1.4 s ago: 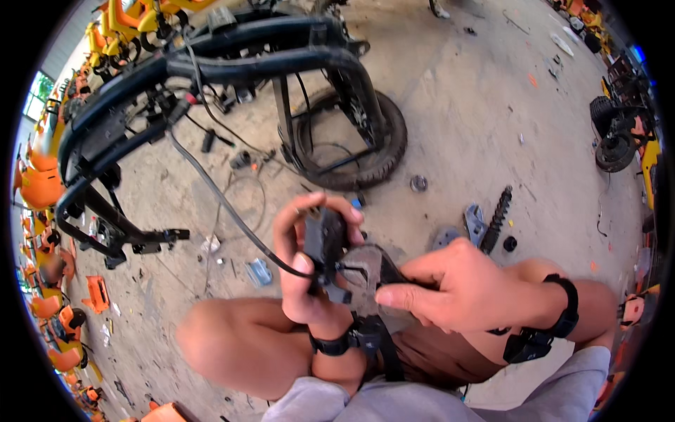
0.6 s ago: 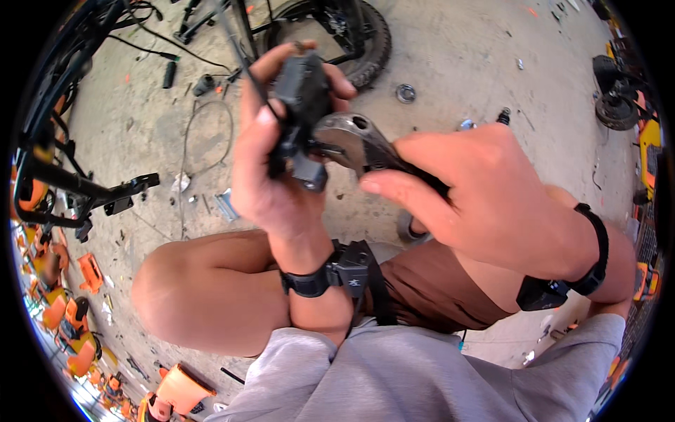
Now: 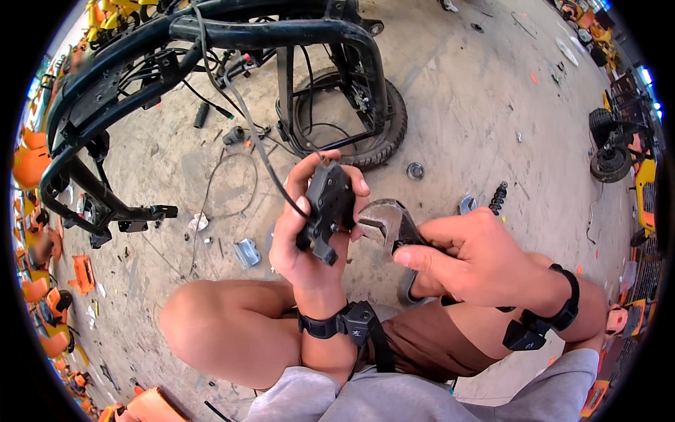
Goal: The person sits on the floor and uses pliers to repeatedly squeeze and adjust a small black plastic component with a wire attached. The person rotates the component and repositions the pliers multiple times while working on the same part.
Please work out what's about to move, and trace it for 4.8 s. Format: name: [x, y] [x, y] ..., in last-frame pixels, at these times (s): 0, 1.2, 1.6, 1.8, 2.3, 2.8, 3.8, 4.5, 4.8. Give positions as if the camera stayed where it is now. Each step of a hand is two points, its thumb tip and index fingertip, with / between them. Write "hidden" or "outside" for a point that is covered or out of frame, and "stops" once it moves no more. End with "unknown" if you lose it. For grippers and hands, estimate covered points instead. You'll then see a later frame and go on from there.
black plastic component with cable: [328, 206] [345, 207] [324, 218] [326, 221] [336, 219] [335, 221] [336, 216] [315, 214] [322, 223]
black-handled adjustable wrench: [413, 241] [396, 249] [406, 260] [400, 267] [401, 263] [402, 263] [402, 264] stops
left hand: [293, 206]/[327, 149] [309, 202]/[349, 159] [273, 214]/[323, 159] [274, 223]/[320, 161] [300, 226]/[330, 160] [301, 231]/[324, 161] [306, 223]/[329, 157] [279, 215]/[315, 156] [292, 237]/[310, 160]
right hand: [404, 257]/[440, 265] [409, 264]/[408, 235] [395, 286]/[420, 278] [389, 286]/[422, 293] [391, 282]/[420, 290] [391, 283]/[414, 292] [395, 282]/[416, 280] [391, 282]/[417, 283] [385, 280]/[425, 312]

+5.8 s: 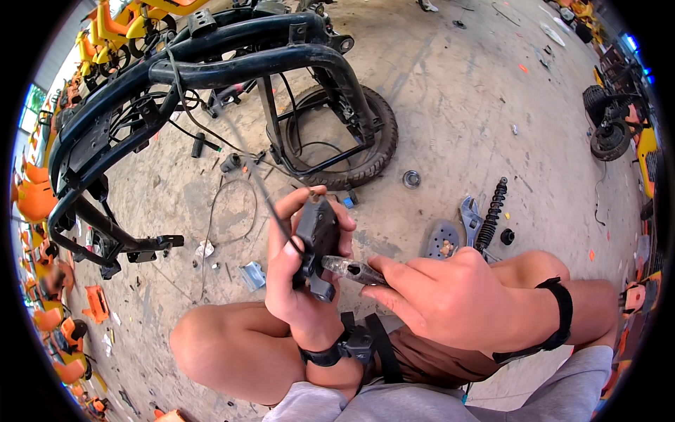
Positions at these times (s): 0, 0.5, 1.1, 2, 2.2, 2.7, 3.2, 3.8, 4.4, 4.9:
black plastic component with cable: [316, 241] [275, 248] [301, 257] [312, 242] [307, 248] [306, 250] [322, 241] [305, 254] [305, 254] [324, 238]
left hand: [285, 244]/[311, 187] [241, 260]/[263, 194] [276, 275]/[279, 198] [253, 234]/[314, 187] [254, 254]/[302, 189] [277, 263]/[288, 189] [280, 243]/[320, 190] [267, 265]/[294, 195] [279, 271]/[286, 196] [287, 238]/[325, 190]
right hand: [381, 295]/[383, 266] [385, 304]/[404, 289] [367, 304]/[407, 323] [388, 296]/[401, 286] [373, 299]/[413, 320] [369, 303]/[400, 315] [401, 290]/[384, 260] [368, 301]/[401, 320] [368, 303]/[395, 319] [416, 290]/[393, 258]

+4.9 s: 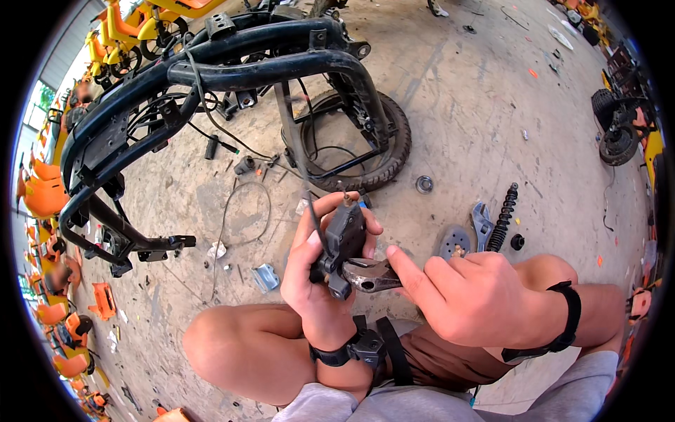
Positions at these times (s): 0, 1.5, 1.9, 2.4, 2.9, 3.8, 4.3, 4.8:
black plastic component with cable: [344, 241] [337, 240] [325, 257] [325, 259] [337, 246] [327, 255] [335, 250] [317, 246]
black-handled adjustable wrench: [392, 277] [393, 279] [399, 286] [399, 288] [391, 280] [401, 286] [393, 281] [412, 280]
left hand: [308, 240]/[345, 193] [296, 238]/[336, 189] [295, 272]/[307, 197] [302, 276]/[305, 200] [308, 250]/[337, 193] [299, 269]/[311, 195] [306, 257]/[325, 195] [287, 253]/[310, 192]
right hand: [431, 292]/[410, 261] [422, 287]/[407, 257] [389, 300]/[421, 324] [389, 304]/[416, 321] [409, 295]/[402, 267] [388, 302]/[415, 325] [410, 300]/[405, 274] [403, 298]/[422, 295]

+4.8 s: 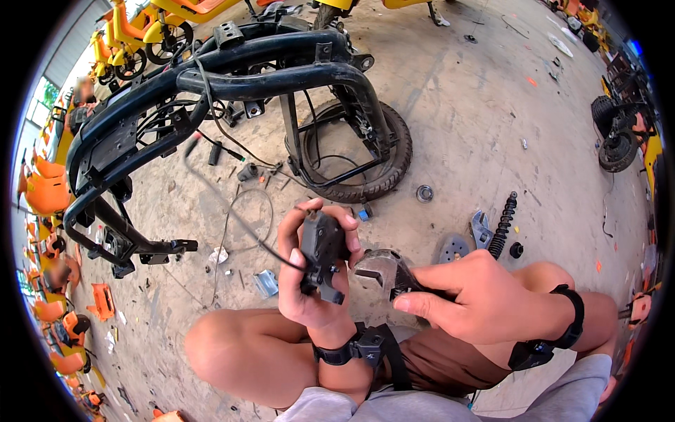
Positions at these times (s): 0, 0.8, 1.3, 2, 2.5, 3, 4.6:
black plastic component with cable: [322, 251] [331, 261] [334, 264] [332, 268] [335, 271] [341, 262] [342, 255]
black-handled adjustable wrench: [411, 285] [403, 292] [405, 291] [405, 294] [404, 294] [407, 292] [398, 287]
left hand: [293, 258]/[315, 200] [312, 276]/[312, 207] [312, 281]/[311, 208] [311, 287]/[311, 212] [316, 288]/[317, 215] [317, 276]/[329, 206] [317, 261]/[338, 203]
right hand: [403, 302]/[421, 300] [392, 306]/[418, 311] [396, 304]/[429, 325] [398, 308]/[433, 319] [399, 308]/[433, 322] [401, 310]/[418, 301] [404, 309]/[408, 282]

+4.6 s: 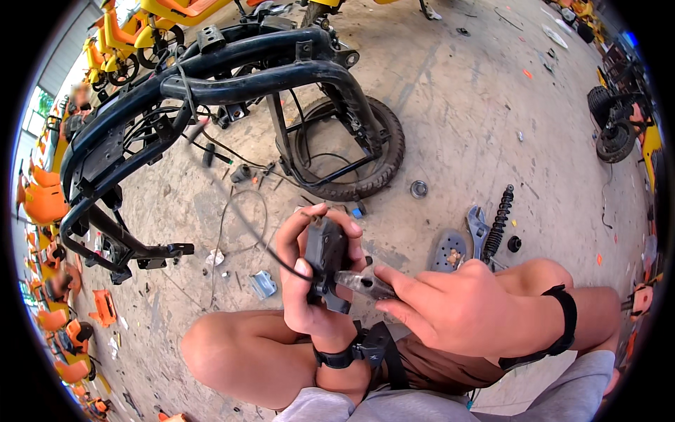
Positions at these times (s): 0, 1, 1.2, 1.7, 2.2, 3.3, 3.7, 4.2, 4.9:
black plastic component with cable: [326, 257] [314, 267] [315, 270] [314, 274] [318, 274] [320, 285] [328, 271] [345, 253] [317, 258]
black-handled adjustable wrench: [386, 289] [389, 296] [390, 297] [390, 297] [394, 298] [398, 301] [399, 298] [390, 296] [399, 283]
left hand: [299, 265]/[322, 204] [287, 281]/[297, 209] [293, 292]/[298, 216] [289, 294]/[296, 220] [293, 293]/[298, 220] [303, 313]/[294, 232] [314, 291]/[309, 214] [305, 238]/[355, 207] [286, 275]/[305, 204]
right hand: [393, 311]/[396, 284] [379, 310]/[403, 330] [379, 310]/[407, 337] [385, 311]/[406, 326] [389, 313]/[412, 331] [396, 315]/[428, 331] [400, 318]/[401, 300] [419, 299]/[397, 271] [392, 299]/[418, 301]

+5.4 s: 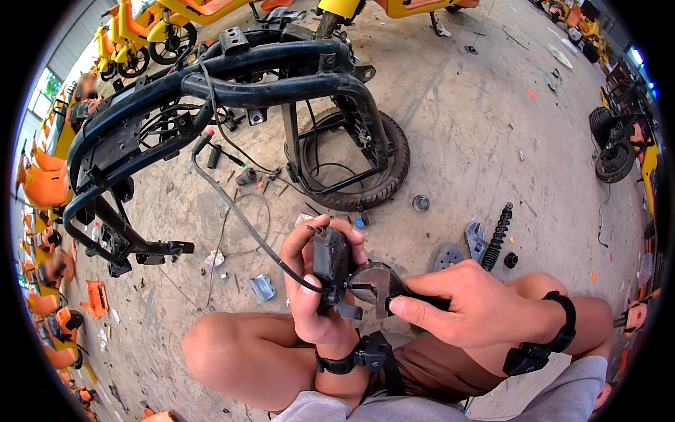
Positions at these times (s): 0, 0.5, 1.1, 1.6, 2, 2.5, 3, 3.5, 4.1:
black plastic component with cable: [331, 267] [335, 268] [338, 268] [353, 260] [330, 274] [336, 270] [337, 271] [353, 265] [331, 270]
left hand: [308, 283]/[315, 213] [323, 286]/[317, 217] [329, 283]/[321, 218] [321, 248]/[359, 214] [305, 291]/[311, 218] [326, 289]/[317, 217] [330, 290]/[315, 221] [322, 258]/[365, 221] [307, 285]/[314, 215]
right hand: [398, 307]/[416, 311] [402, 307]/[416, 309] [402, 309]/[423, 304] [439, 293]/[424, 265] [403, 302]/[425, 308] [400, 309]/[420, 309] [399, 314]/[411, 295] [428, 298]/[414, 269] [401, 312]/[416, 309]

